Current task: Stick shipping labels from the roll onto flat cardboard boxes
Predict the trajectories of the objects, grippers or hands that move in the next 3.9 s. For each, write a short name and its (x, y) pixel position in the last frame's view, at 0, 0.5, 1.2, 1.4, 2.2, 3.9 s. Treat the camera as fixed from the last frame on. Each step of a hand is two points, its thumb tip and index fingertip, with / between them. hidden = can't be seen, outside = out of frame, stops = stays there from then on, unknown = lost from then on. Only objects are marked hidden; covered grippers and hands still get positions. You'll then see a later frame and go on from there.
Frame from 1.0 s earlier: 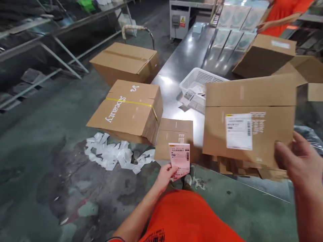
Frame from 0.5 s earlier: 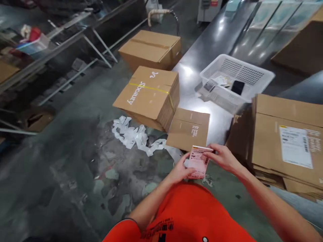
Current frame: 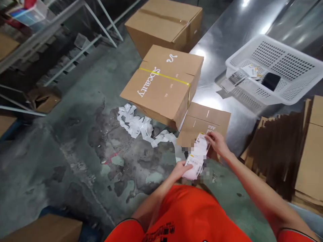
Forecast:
flat cardboard box: (204, 128) (204, 128) (301, 128) (317, 146) (317, 146) hidden
flat cardboard box: hidden hidden (204, 129) (204, 129) (204, 129) outside
strip of shipping labels: (193, 165) (179, 147) (204, 156) (228, 177) (194, 162) (322, 147)
white shipping label: (202, 144) (205, 133) (318, 146) outside hidden hidden
white shipping label: hidden hidden hidden hidden (199, 149) outside
left hand: (194, 166)/(191, 168) (179, 145)/(180, 145) (202, 167)/(202, 165) (225, 189)/(225, 185) (194, 162)/(192, 163) outside
right hand: (204, 137)/(205, 139) (198, 136)/(200, 127) outside outside (201, 141)/(203, 144) outside

